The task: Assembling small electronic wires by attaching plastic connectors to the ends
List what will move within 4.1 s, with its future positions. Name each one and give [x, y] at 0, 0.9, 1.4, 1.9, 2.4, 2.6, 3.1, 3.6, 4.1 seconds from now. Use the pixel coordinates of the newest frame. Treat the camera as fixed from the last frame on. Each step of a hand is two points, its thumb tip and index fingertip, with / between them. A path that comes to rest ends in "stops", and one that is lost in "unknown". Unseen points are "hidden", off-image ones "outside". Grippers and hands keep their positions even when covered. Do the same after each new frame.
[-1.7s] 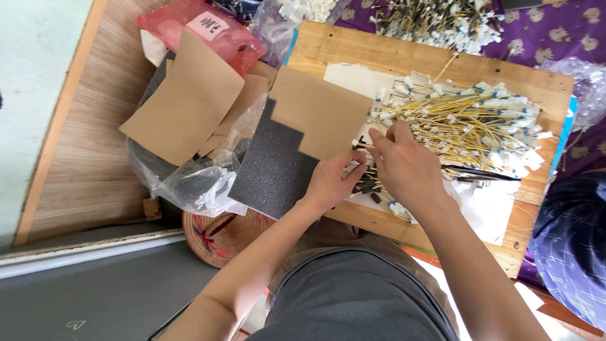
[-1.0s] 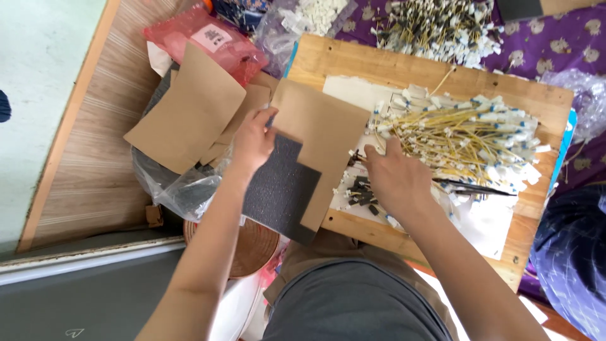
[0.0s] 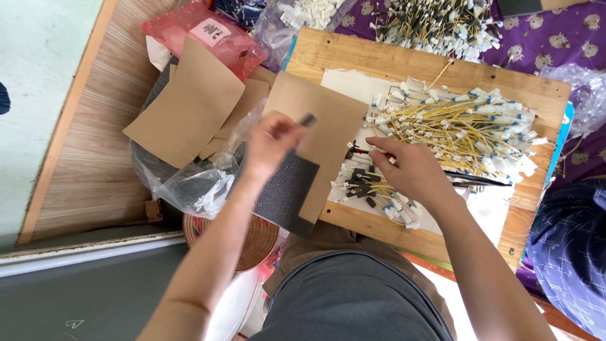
small dark foam strip: [307, 121] [352, 163] [367, 165] [366, 164] [366, 161] [373, 152] [369, 168] [363, 167] [362, 178]
yellow wire with white connectors: [367, 154] [368, 153] [373, 158] [376, 158] [379, 159] [390, 154] [385, 166] [380, 171] [368, 177]
left hand: [306, 131]/[297, 128] [347, 166]/[345, 165] [362, 167]/[360, 168] [363, 161]/[361, 166] [361, 164]/[366, 181] [357, 157]/[380, 165] [364, 175]/[370, 153] [351, 160]/[360, 135] [366, 177]/[365, 166]
right hand: [375, 155]/[367, 141] [376, 157]/[368, 146] [379, 163]/[371, 141] [379, 162]/[371, 145] [377, 155]/[380, 154] [387, 151]/[388, 147] [384, 166]/[385, 164] [378, 173]/[380, 171] [419, 154]/[406, 148]

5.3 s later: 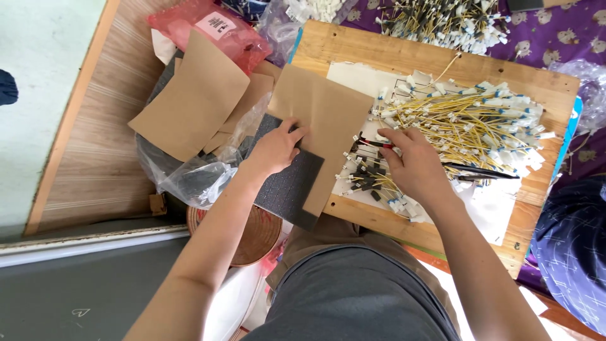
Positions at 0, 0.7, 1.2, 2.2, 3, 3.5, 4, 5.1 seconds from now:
small dark foam strip: [297, 135] [299, 141] [336, 147] [373, 152] [378, 159] [370, 148] [367, 164] hidden
yellow wire with white connectors: [377, 152] [377, 151] [376, 144] [383, 149] [393, 155] [385, 155] [373, 164] hidden
left hand: [294, 152]/[304, 134] [300, 154]/[301, 137] [333, 150]/[324, 142] [375, 144]/[364, 149] [371, 159]/[378, 146] [336, 125]/[365, 122] [371, 170]/[368, 128] [367, 164]/[373, 154]
right hand: [384, 151]/[381, 133] [386, 152]/[383, 135] [388, 152]/[381, 142] [387, 157]/[379, 145] [390, 155]/[391, 155] [383, 157]/[381, 155] [379, 166]/[377, 164] [439, 113]/[433, 106]

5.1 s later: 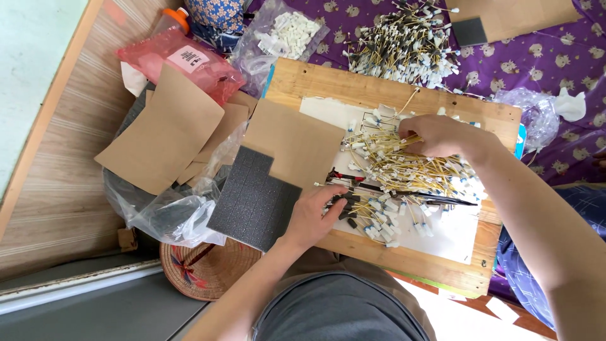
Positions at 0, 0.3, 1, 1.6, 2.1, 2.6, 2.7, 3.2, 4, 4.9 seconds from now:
bundle of yellow wires with white connectors: [409, 140] [414, 141] [425, 130] [479, 120] [488, 131] [544, 141] [564, 147] [584, 190] [538, 190] [403, 252]
left hand: [343, 200]/[347, 191] [344, 198]/[348, 191] [343, 199]/[346, 191] [345, 194]/[351, 189] [422, 182]/[425, 99] [441, 148]/[418, 152] [423, 143]/[404, 149] [380, 159]/[402, 145] [444, 137]/[451, 154] [380, 260]/[359, 240]
right hand: [405, 148]/[400, 140] [407, 145]/[402, 135] [409, 135]/[406, 140] [494, 83]/[470, 100] [546, 88]/[513, 99] outside/[597, 119] outside outside outside/[590, 151] [382, 222]/[361, 230]

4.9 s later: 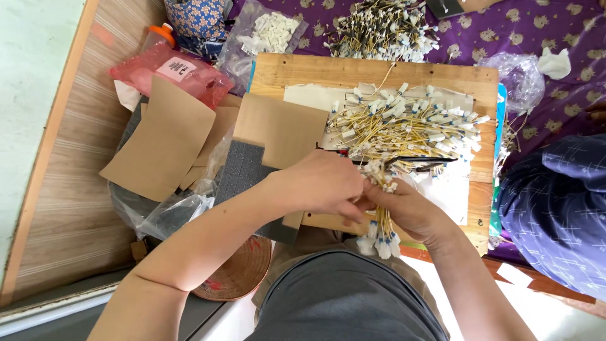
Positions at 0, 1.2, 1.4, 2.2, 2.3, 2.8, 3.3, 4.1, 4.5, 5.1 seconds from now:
grey foam sheet on brown backing paper: [273, 166] [273, 166] [273, 166] [273, 166] [273, 166] [273, 166] [268, 158] [268, 152] stops
bundle of yellow wires with white connectors: [382, 208] [377, 193] [369, 192] [376, 180] [375, 170] [364, 152] [362, 152] [364, 152] stops
small dark foam strip: hidden hidden hidden hidden hidden hidden hidden [287, 167] [291, 171] [318, 167]
yellow wire with white connectors: hidden hidden hidden [342, 163] [339, 156] [330, 164] [327, 165] [329, 165] stops
left hand: [361, 219]/[341, 205] [377, 223]/[370, 220] [374, 210]/[372, 225] [330, 150]/[329, 141] [323, 150]/[321, 138] [303, 149]/[303, 149] [289, 234]/[290, 234] [289, 199]/[292, 182] [290, 180]/[292, 164] [316, 172]/[310, 162]
right hand: [358, 183]/[341, 195] [372, 152]/[361, 151] [359, 166]/[345, 162] [344, 172]/[341, 167] [345, 164]/[345, 156] [335, 162]/[342, 151] [339, 163]/[343, 153] [342, 165]/[347, 156] [344, 164]/[346, 155] [340, 159]/[341, 149]

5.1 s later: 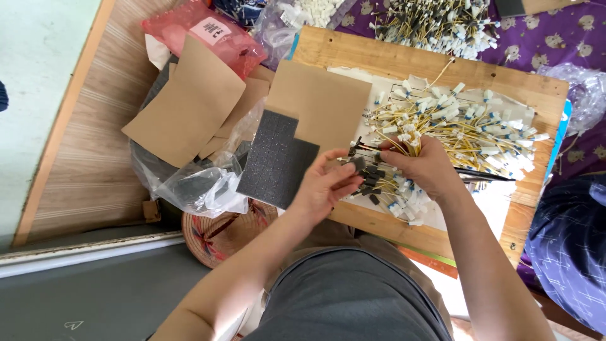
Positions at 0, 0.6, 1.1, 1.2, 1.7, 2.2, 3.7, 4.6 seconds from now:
bundle of yellow wires with white connectors: [412, 152] [411, 151] [413, 153] [413, 153] [428, 157] [431, 167] [427, 183] [400, 148]
small dark foam strip: [357, 164] [372, 157] [375, 159] [374, 157] [382, 144] [382, 154] [376, 172] hidden
yellow wire with white connectors: [371, 159] [381, 160] [383, 159] [383, 161] [388, 152] [390, 158] [385, 179] hidden
left hand: [353, 168]/[346, 156] [368, 159]/[365, 161] [374, 152]/[365, 157] [367, 155]/[363, 164] [349, 132]/[379, 140] [367, 148]/[378, 142] [378, 174]/[381, 158] [356, 131]/[356, 127]
right hand: [381, 158]/[384, 147] [380, 155]/[384, 145] [381, 159]/[383, 145] [385, 156]/[387, 143] [392, 155]/[397, 149] [389, 160]/[397, 155] [412, 153]/[393, 160] [377, 146]/[383, 136]

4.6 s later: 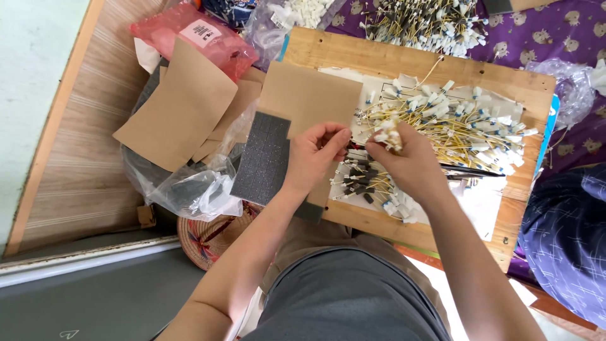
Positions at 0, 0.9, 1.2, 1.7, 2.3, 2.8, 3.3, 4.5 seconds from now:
bundle of yellow wires with white connectors: [390, 150] [397, 150] [398, 149] [396, 149] [412, 151] [416, 164] [412, 162] [418, 156]
small dark foam strip: [284, 129] [280, 134] [341, 164] [364, 158] [368, 152] [369, 160] [368, 166] hidden
yellow wire with white connectors: [360, 145] [365, 161] [365, 161] [372, 161] [375, 152] [378, 161] [378, 165] hidden
left hand: [347, 134]/[347, 130] [287, 143]/[276, 130] [337, 169]/[329, 152] [359, 158]/[357, 160] [339, 143]/[370, 154] [375, 170]/[369, 144] [369, 180]/[363, 133] [368, 143]/[358, 144]
right hand: [368, 149]/[373, 138] [373, 159]/[377, 147] [375, 160]/[378, 149] [371, 157]/[374, 145] [376, 155]/[385, 149] [378, 165]/[385, 159] [377, 165]/[383, 165] [385, 155]/[389, 153]

